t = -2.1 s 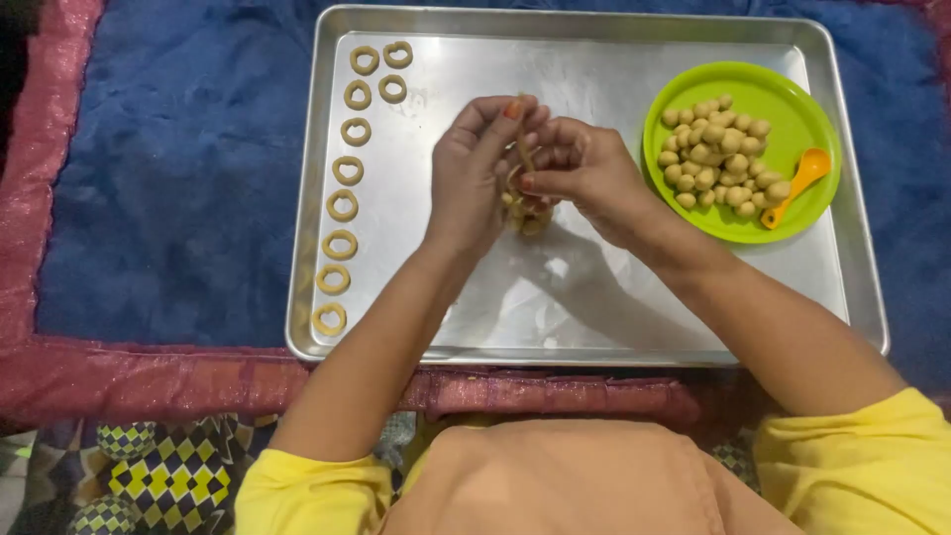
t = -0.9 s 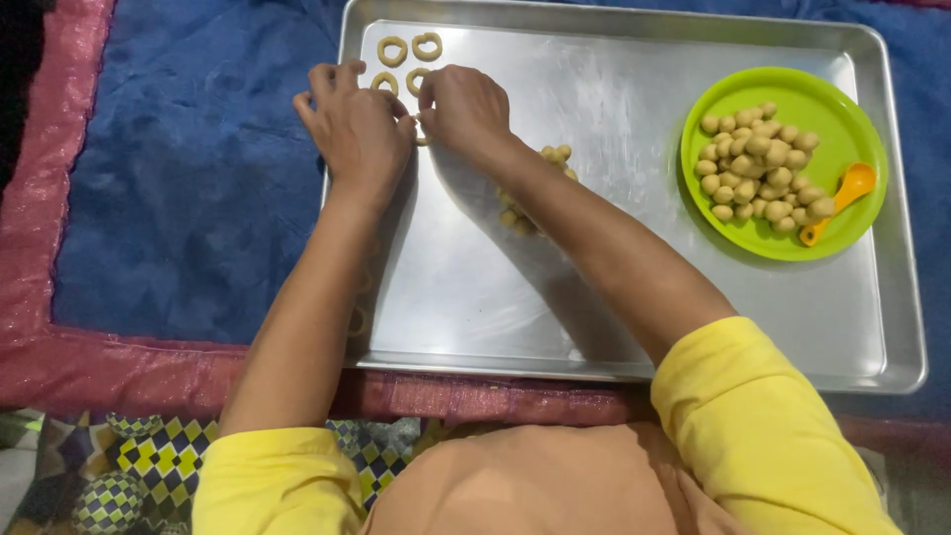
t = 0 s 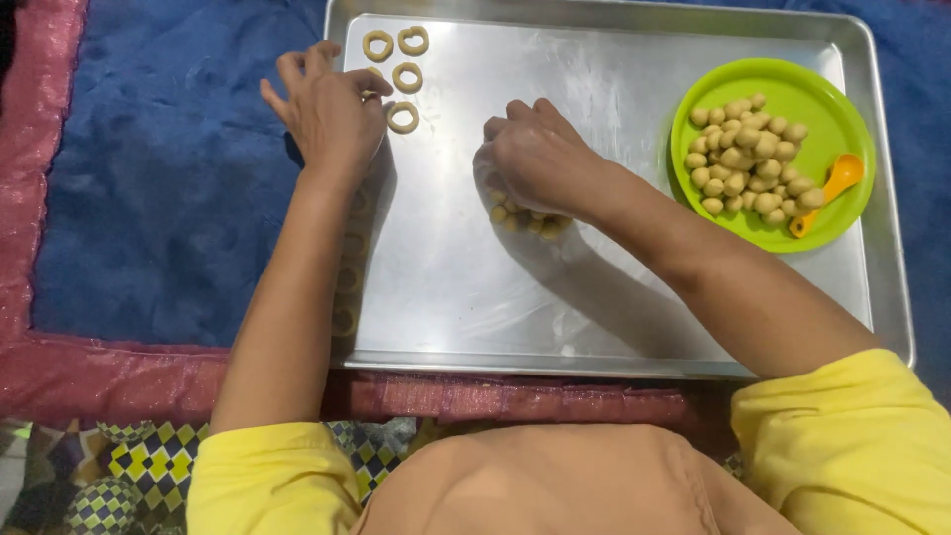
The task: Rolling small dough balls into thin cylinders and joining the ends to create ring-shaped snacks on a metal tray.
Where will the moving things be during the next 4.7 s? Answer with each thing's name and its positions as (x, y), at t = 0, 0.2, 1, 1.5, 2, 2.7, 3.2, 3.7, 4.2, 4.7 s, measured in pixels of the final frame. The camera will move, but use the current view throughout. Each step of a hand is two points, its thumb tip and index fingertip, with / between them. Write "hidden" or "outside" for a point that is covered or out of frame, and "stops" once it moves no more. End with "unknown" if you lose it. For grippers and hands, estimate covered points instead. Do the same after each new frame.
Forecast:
dough piece: hidden hidden (574, 226) hidden hidden (543, 229) (554, 220) (566, 210) (539, 233) (571, 221)
left hand: (381, 97)/(384, 87) (367, 72)/(369, 48) (467, 139)/(577, 94) (478, 151)/(595, 115) (465, 151)/(594, 111) (464, 153)/(581, 118) (470, 154)/(586, 119) (473, 152)/(603, 124) (470, 151)/(598, 115) (479, 150)/(607, 126)
right hand: (498, 177)/(490, 167) (501, 186)/(491, 174) (556, 342)/(541, 256) (563, 372)/(547, 245) (541, 387)/(523, 281) (547, 343)/(539, 214) (547, 343)/(535, 215) (567, 319)/(551, 194) (549, 372)/(529, 239) (572, 317)/(562, 188)

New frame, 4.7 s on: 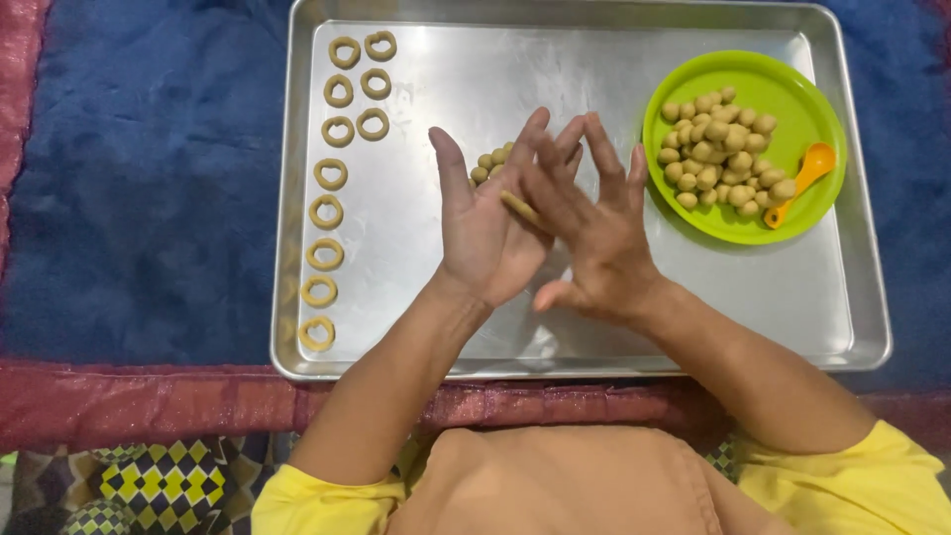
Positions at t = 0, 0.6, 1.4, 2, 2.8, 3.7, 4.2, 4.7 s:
dough piece: (522, 208) (492, 230) (499, 210) (505, 206) (486, 217) (541, 215) (533, 192) (548, 178)
left hand: (423, 140)/(553, 109) (430, 137)/(549, 110) (428, 139)/(553, 104) (427, 140)/(551, 111) (427, 137)/(552, 106) (457, 133)/(582, 114) (490, 120)/(571, 129) (557, 142)/(565, 137)
right hand: (527, 304)/(511, 174) (506, 363)/(480, 237) (507, 335)/(494, 199) (508, 320)/(501, 186) (501, 337)/(480, 218) (562, 198)/(541, 133) (519, 206)/(521, 175) (566, 135)/(562, 103)

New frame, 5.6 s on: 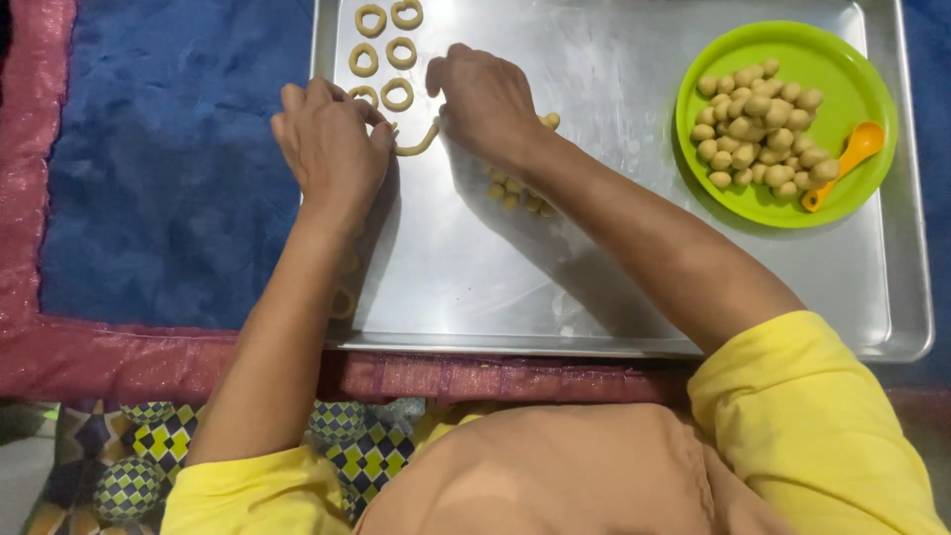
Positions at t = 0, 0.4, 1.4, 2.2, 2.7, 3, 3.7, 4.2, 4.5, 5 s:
dough piece: (419, 146) (407, 152) (401, 135) (442, 129) stops
dough piece: hidden hidden hidden (619, 143) (600, 189) (598, 187) (593, 180) (596, 177) (579, 175) (581, 171)
left hand: (383, 124)/(369, 116) (377, 127)/(374, 121) (389, 121)/(376, 106) (523, 87)/(628, 55) (497, 112)/(617, 66) (500, 115)/(616, 68) (486, 113)/(611, 71) (494, 113)/(615, 78) (501, 118)/(623, 71) (499, 119)/(619, 74)
right hand: (453, 112)/(437, 93) (430, 124)/(434, 128) (549, 123)/(528, 111) (622, 214)/(614, 107) (586, 279)/(594, 149) (581, 317)/(577, 175) (590, 284)/(589, 148) (584, 283)/(594, 145) (587, 303)/(576, 167) (583, 297)/(576, 166)

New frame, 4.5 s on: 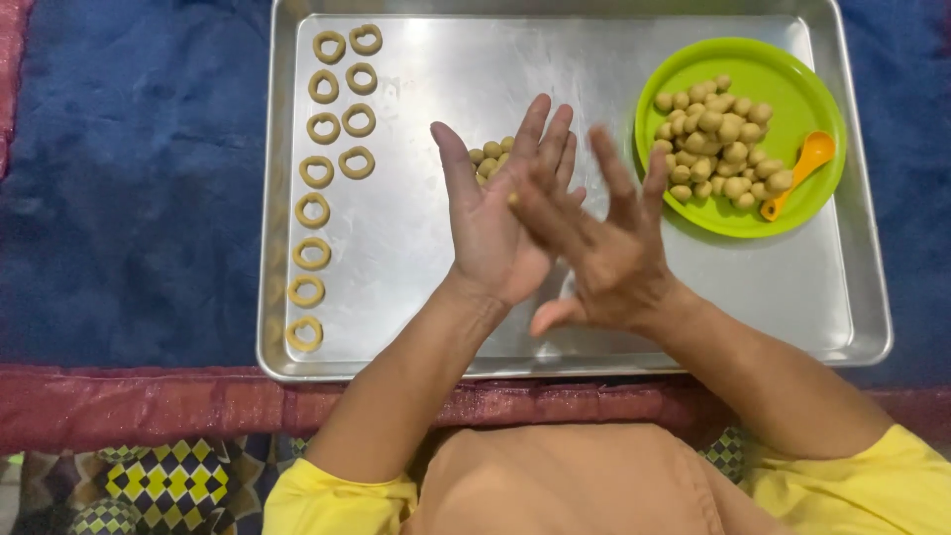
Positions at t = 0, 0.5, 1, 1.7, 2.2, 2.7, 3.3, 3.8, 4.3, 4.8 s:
dough piece: (514, 198) (517, 193) (529, 199) (545, 207) (505, 219) (522, 200) hidden hidden (545, 213) (547, 211)
left hand: (430, 144)/(553, 92) (430, 145)/(551, 95) (439, 140)/(559, 99) (441, 134)/(573, 102) (441, 138)/(566, 102) (443, 134)/(566, 104) (448, 134)/(573, 101) (444, 139)/(565, 108) (455, 138)/(586, 112) (450, 134)/(574, 102)
right hand: (529, 326)/(511, 190) (527, 319)/(513, 187) (521, 376)/(496, 233) (561, 277)/(544, 141) (513, 356)/(498, 222) (525, 321)/(516, 180) (527, 327)/(510, 188) (513, 361)/(490, 228) (546, 309)/(526, 167) (524, 324)/(508, 187)

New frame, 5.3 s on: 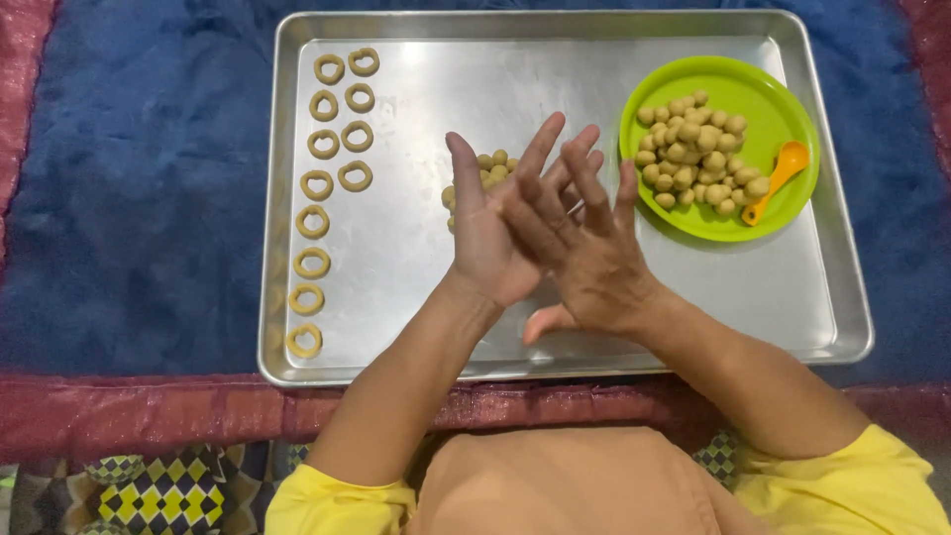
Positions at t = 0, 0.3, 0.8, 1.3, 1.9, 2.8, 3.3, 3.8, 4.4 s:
dough piece: (541, 217) (542, 217) (594, 173) (508, 183) (349, 221) (332, 220) (332, 218) (332, 211) (342, 217)
left hand: (441, 145)/(563, 114) (449, 138)/(579, 112) (593, 171)/(605, 186) (505, 168)/(504, 157) (322, 198)/(317, 201) (315, 192)/(309, 189) (317, 196)/(301, 186) (320, 193)/(302, 181) (360, 117)/(391, 81)
right hand: (518, 340)/(498, 200) (573, 261)/(551, 141) (595, 161)/(583, 148) (519, 221)/(519, 194) (380, 199)/(358, 203) (334, 187)/(339, 189) (327, 183)/(334, 190) (421, 200)/(426, 198) (479, 173)/(473, 156)

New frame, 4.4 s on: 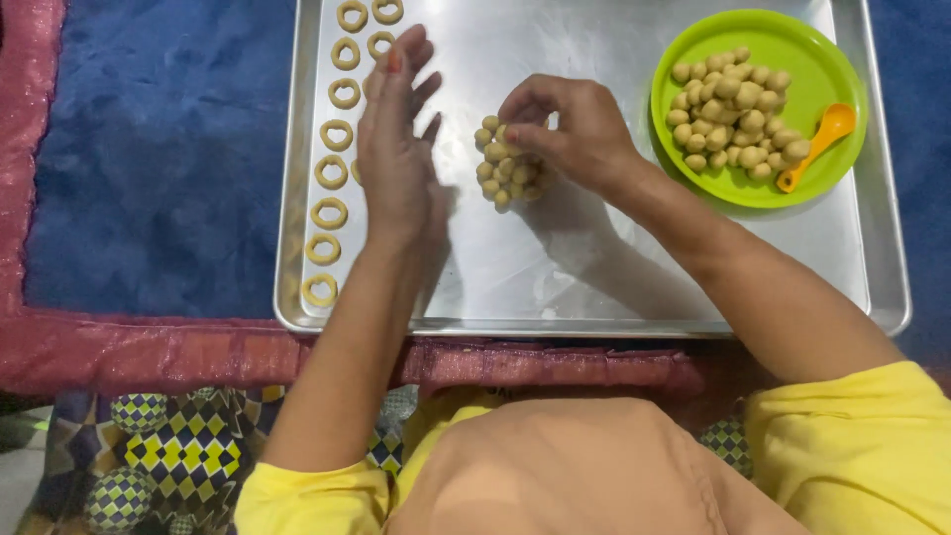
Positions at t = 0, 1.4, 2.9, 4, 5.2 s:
dough piece: (505, 134) (534, 181) hidden (519, 177) hidden
left hand: (394, 70)/(426, 35) (437, 116)/(568, 60) (438, 114)/(553, 66) (439, 116)/(558, 73) (445, 117)/(565, 77)
right hand: (512, 137)/(507, 120) (542, 301)/(528, 162) (531, 325)/(501, 200) (541, 311)/(516, 175) (531, 302)/(502, 175)

